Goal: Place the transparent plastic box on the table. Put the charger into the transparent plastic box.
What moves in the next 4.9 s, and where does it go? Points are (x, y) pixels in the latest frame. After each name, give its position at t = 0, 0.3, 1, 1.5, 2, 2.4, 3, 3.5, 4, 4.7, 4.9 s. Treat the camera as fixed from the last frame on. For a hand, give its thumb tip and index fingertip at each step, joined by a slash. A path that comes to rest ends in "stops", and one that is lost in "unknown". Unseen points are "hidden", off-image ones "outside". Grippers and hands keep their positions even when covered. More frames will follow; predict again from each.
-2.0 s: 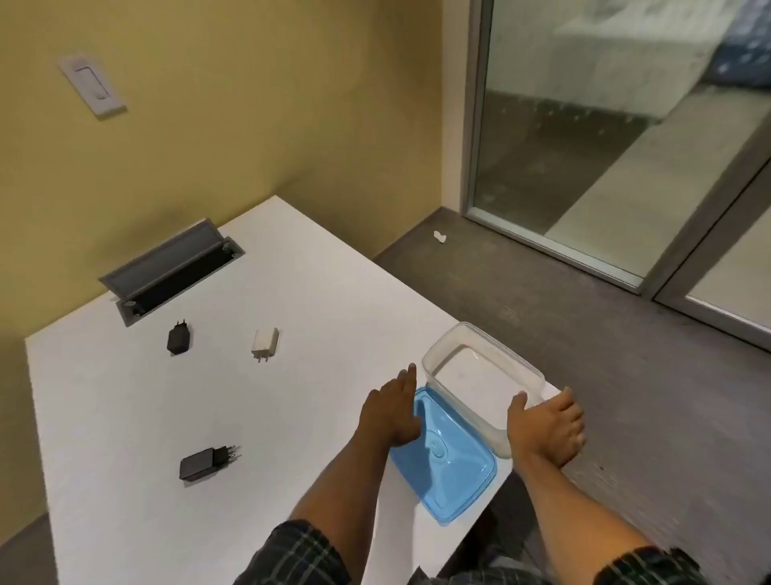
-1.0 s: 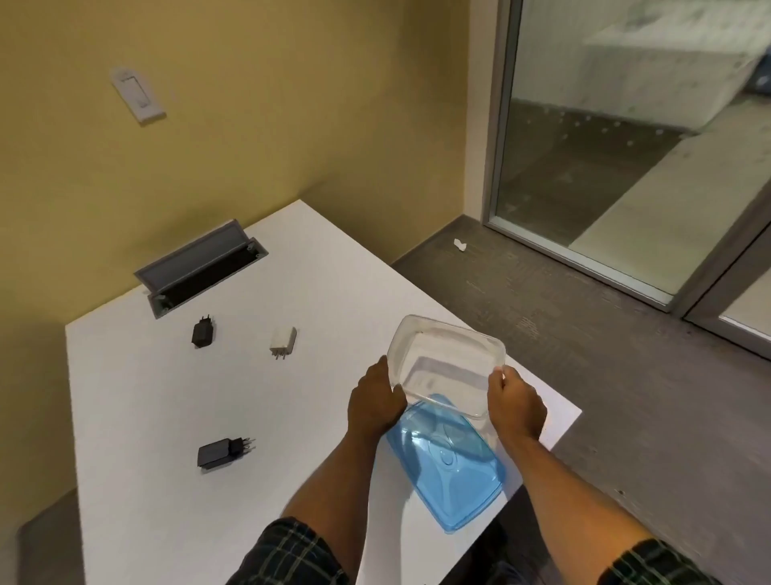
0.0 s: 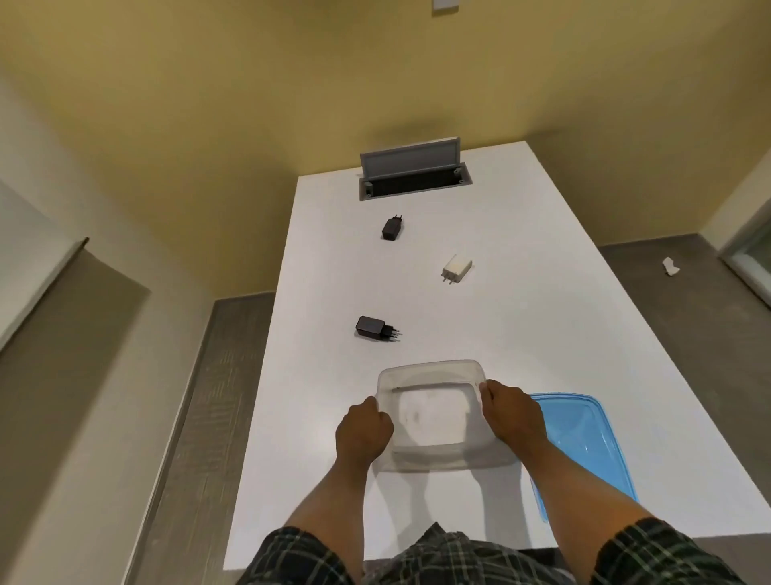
long black and gray charger: (375, 328) (375, 328) (375, 328) (375, 328) (375, 328) (375, 328) (378, 328) (382, 345) (410, 399) (421, 409) (421, 410)
white charger: (457, 268) (457, 268) (457, 268) (457, 268) (457, 268) (451, 270) (469, 275) (461, 274) (445, 381) (441, 406) (439, 410)
left hand: (377, 417)/(373, 423) (378, 414)/(374, 422) (366, 365)/(365, 350) (363, 338)/(374, 307) (381, 334)/(384, 311) (386, 328)/(384, 308) (379, 337)/(370, 335) (386, 352)/(378, 351) (415, 407)/(401, 400) (410, 423)/(406, 407) (407, 425)/(404, 409)
right hand: (488, 382)/(492, 403) (488, 383)/(493, 410) (468, 321)/(478, 335) (467, 323)/(469, 310) (459, 282)/(456, 256) (459, 274)/(450, 267) (480, 288)/(481, 280) (455, 284)/(480, 282) (435, 389)/(453, 372) (434, 406)/(447, 383) (435, 412)/(448, 396)

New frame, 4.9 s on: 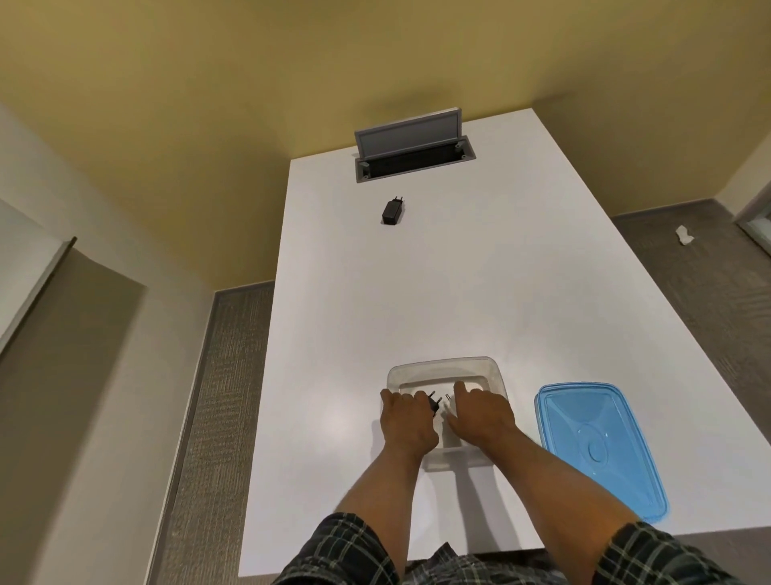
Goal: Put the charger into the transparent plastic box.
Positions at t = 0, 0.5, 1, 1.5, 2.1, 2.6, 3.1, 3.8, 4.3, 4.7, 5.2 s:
long black and gray charger: (432, 406) (423, 400) (420, 410) (416, 421) stops
white charger: (452, 405) (449, 407) (432, 390) (441, 417) stops
small black and gray charger: (393, 211) (393, 211) (393, 211) (393, 211) (393, 211) (393, 211) (393, 211) (393, 211) (388, 205) (396, 218) (399, 248)
left hand: (419, 424)/(415, 407) (422, 417)/(419, 399) (406, 401)/(403, 388) (395, 391)/(402, 372) (381, 329)/(361, 298) (385, 295)/(365, 267) (383, 286)/(367, 268) (385, 257)/(370, 241) (387, 258)/(370, 240) (387, 259)/(369, 243) (384, 279)/(375, 262)
right hand: (448, 408)/(460, 390) (439, 411)/(458, 395) (435, 394)/(436, 371) (439, 386)/(443, 384) (426, 320)/(425, 286) (413, 300)/(417, 265) (399, 269)/(403, 245) (387, 259)/(385, 206) (391, 259)/(388, 215) (389, 262)/(399, 230) (410, 266)/(403, 255)

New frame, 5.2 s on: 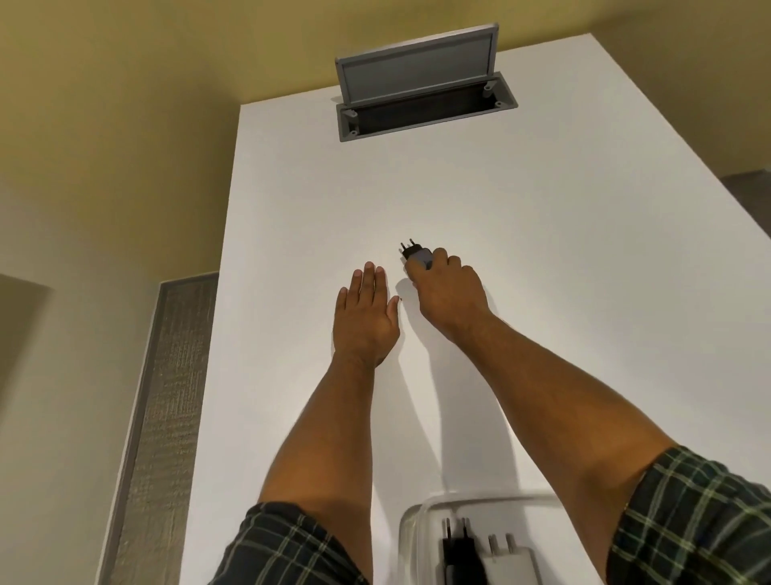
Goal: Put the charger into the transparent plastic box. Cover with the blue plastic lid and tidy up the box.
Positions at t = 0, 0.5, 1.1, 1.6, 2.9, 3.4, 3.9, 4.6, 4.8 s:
small black and gray charger: (418, 256) (438, 336) outside outside outside stops
left hand: (390, 301)/(375, 273) (439, 340)/(438, 353) (532, 552)/(522, 546) outside/(489, 510) outside/(503, 505) outside outside outside/(764, 486) (700, 393)/(675, 414)
right hand: (434, 285)/(420, 263) (470, 367)/(465, 319) outside/(526, 532) outside/(551, 573) (602, 549)/(599, 535) outside outside outside outside

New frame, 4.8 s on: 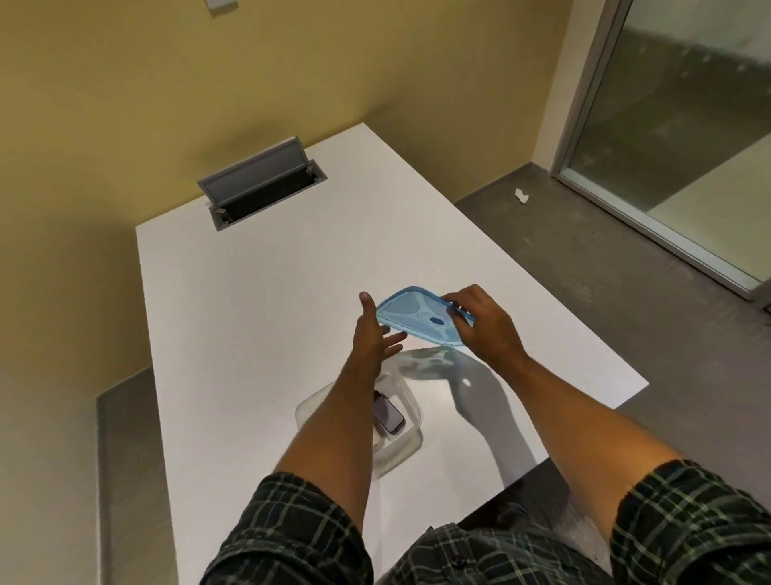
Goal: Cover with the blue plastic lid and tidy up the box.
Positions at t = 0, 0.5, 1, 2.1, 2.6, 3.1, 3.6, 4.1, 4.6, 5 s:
blue plastic lid: (424, 317) (359, 355) (353, 408) (355, 418) stops
left hand: (364, 293)/(384, 309) (314, 363)/(316, 345) (303, 419)/(301, 392) (308, 424)/(295, 403) (330, 467)/(298, 413) (329, 477)/(299, 428) (329, 479)/(302, 430) (329, 477)/(300, 426) (335, 488)/(291, 400) (333, 489)/(293, 401)
right hand: (450, 313)/(443, 302) (391, 332)/(397, 309) (394, 378)/(403, 365) (388, 377)/(383, 354) (394, 421)/(381, 350) (408, 427)/(375, 344) (411, 429)/(378, 345) (408, 429)/(377, 342) (410, 428)/(377, 343) (420, 432)/(378, 346)

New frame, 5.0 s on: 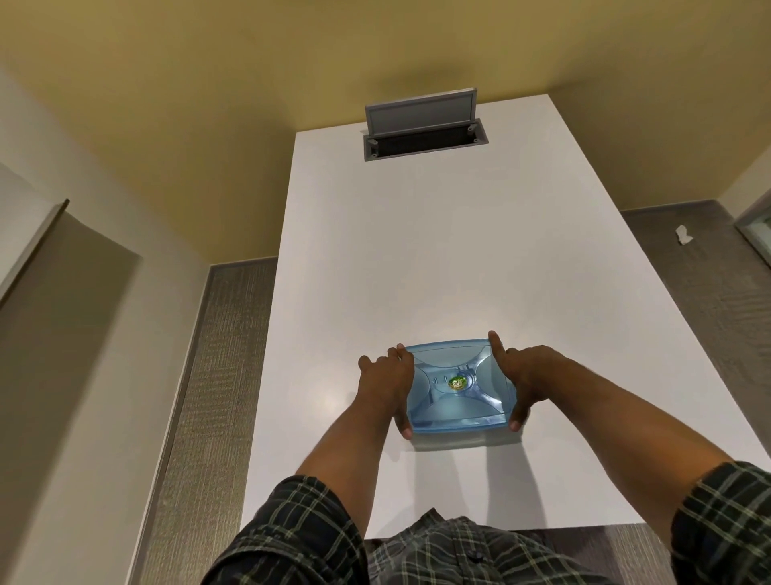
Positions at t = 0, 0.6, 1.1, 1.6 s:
right hand: (512, 431)/(496, 330) (508, 428)/(497, 326) (510, 429)/(490, 357) (493, 340)/(515, 358)

